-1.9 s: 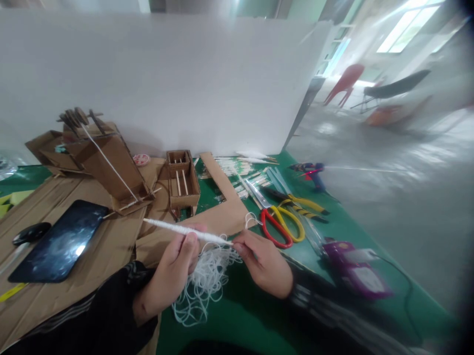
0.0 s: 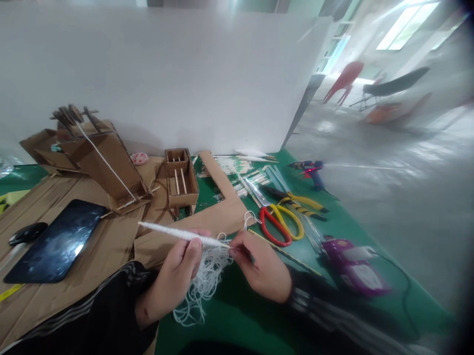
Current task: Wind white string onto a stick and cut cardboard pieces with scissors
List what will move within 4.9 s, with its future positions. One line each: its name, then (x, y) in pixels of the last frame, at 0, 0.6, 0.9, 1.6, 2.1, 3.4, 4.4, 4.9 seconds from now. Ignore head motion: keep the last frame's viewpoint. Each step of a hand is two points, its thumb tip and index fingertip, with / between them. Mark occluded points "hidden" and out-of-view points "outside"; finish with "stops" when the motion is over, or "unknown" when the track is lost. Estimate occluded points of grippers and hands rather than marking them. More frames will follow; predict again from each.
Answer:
stick wound with white string: (184, 235) (183, 236) (182, 239) (183, 242) (184, 244) (207, 230) (220, 214) (218, 217)
tangled bundle of white string: (205, 278) (206, 278) (207, 279) (211, 273) (212, 267) (215, 263) (214, 265) (221, 265)
left hand: (198, 237)/(205, 235) (200, 240)/(207, 236) (201, 241)/(207, 234) (204, 243)/(212, 241) (208, 245)/(213, 240) (211, 261)/(211, 241) (209, 259)/(201, 268) (216, 264)/(213, 260)
right hand: (232, 249)/(231, 252) (231, 250)/(229, 250) (231, 249)/(228, 250) (232, 250)/(229, 256) (234, 246)/(230, 251) (226, 245)/(219, 240) (227, 240)/(227, 247) (224, 243)/(225, 249)

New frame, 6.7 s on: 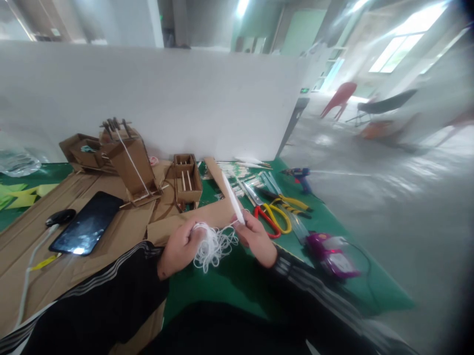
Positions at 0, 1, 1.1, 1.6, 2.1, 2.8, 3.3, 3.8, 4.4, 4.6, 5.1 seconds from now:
stick wound with white string: (234, 200) (227, 209) (230, 207) (242, 199) (236, 203) (226, 211) (223, 213) (220, 214) (217, 213) (215, 215) (206, 224)
tangled bundle of white string: (212, 246) (221, 247) (223, 245) (224, 241) (222, 238) (214, 240) (216, 240) (215, 243) (213, 249) (214, 254) (217, 262)
left hand: (202, 227)/(206, 231) (211, 250)/(215, 246) (212, 252)/(214, 249) (217, 276)/(209, 281) (218, 249)/(218, 233) (213, 241)/(211, 237) (218, 242)/(219, 235) (214, 230)/(217, 230) (204, 233)/(209, 236) (213, 236)/(219, 241) (223, 252)/(219, 237)
right hand: (233, 221)/(234, 223) (223, 235)/(221, 236) (224, 232)/(224, 234) (230, 223)/(232, 225) (228, 226)/(236, 232) (221, 245)/(218, 223) (220, 242)/(217, 224) (224, 242)/(222, 227) (230, 226)/(226, 221) (229, 228)/(225, 222) (220, 237)/(223, 234)

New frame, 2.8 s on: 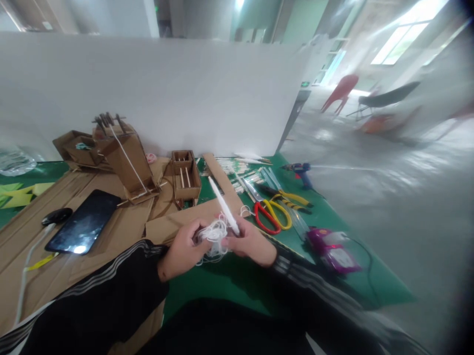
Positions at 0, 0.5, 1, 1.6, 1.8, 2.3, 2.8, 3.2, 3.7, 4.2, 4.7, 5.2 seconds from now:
stick wound with white string: (225, 208) (222, 210) (219, 211) (216, 210) (214, 212) (205, 221) (220, 220) (233, 232) (230, 226) (225, 229) stops
tangled bundle of white string: (213, 238) (215, 237) (214, 240) (212, 247) (213, 252) (216, 259) (216, 258) (220, 257) (228, 257) (225, 257) (219, 255) (222, 252)
left hand: (212, 238)/(210, 235) (217, 239)/(218, 232) (213, 227)/(217, 227) (203, 230)/(208, 234) (213, 233)/(219, 239) (222, 249)/(219, 235) (210, 229)/(206, 234) (196, 221)/(203, 221) (229, 271)/(233, 247) (217, 253)/(221, 249) (216, 240)/(213, 241) (222, 254)/(221, 249)
right hand: (221, 242)/(217, 220) (219, 239)/(217, 221) (224, 239)/(222, 225) (230, 223)/(226, 218) (228, 225)/(225, 219) (219, 234)/(222, 231) (233, 233)/(230, 222) (252, 242)/(247, 237) (248, 240)/(244, 235) (229, 256)/(229, 245) (233, 249)/(234, 248) (231, 248)/(232, 248)

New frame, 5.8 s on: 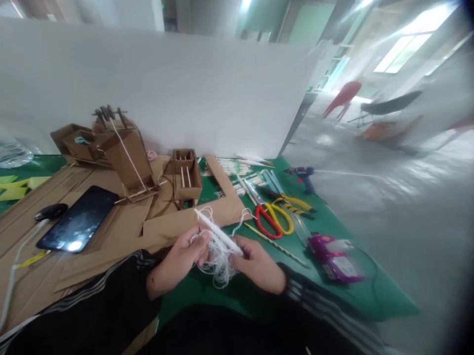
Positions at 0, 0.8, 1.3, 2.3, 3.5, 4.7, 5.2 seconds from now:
stick wound with white string: (220, 234) (230, 222) (231, 221) (225, 227) (228, 225) (225, 223) (225, 221)
left hand: (208, 232)/(209, 246) (209, 241)/(213, 243) (213, 250)/(215, 247) (211, 241)/(210, 243) (218, 248)/(222, 247) (210, 238)/(211, 250) (216, 244)/(221, 259)
right hand: (227, 256)/(230, 255) (234, 250)/(235, 249) (235, 249)/(236, 248) (229, 252)/(230, 250) (227, 249)/(230, 244) (231, 244)/(230, 248) (232, 239)/(232, 249)

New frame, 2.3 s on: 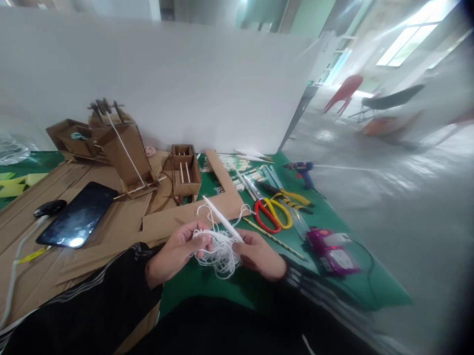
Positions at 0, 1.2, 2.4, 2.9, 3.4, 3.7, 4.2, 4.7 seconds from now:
left hand: (210, 235)/(209, 237) (217, 242)/(221, 241) (210, 232)/(210, 244) (215, 238)/(220, 253) (225, 288)/(217, 252) (226, 290)/(218, 245) (213, 262)/(221, 248) (207, 258)/(216, 253)
right hand: (229, 245)/(230, 244) (226, 243)/(229, 238) (231, 238)/(230, 242) (231, 233)/(231, 243) (231, 237)/(226, 247) (233, 240)/(228, 248) (234, 243)/(232, 254) (223, 253)/(226, 249)

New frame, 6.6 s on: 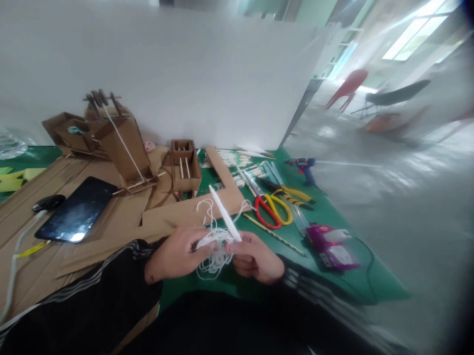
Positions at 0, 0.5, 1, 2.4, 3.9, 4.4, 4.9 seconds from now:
stick wound with white string: (226, 216) (229, 217) (234, 214) (207, 237) (181, 225) (194, 209) (194, 215)
left hand: (216, 243)/(210, 251) (222, 256)/(218, 262) (216, 239)/(220, 250) (211, 245)/(214, 231) (202, 227)/(206, 214) (205, 223)/(209, 248) (202, 222)/(209, 236)
right hand: (228, 245)/(230, 248) (234, 233)/(227, 239) (249, 225)/(248, 232) (225, 241)/(222, 242) (228, 219)/(221, 218) (232, 211)/(230, 217) (237, 210)/(236, 221)

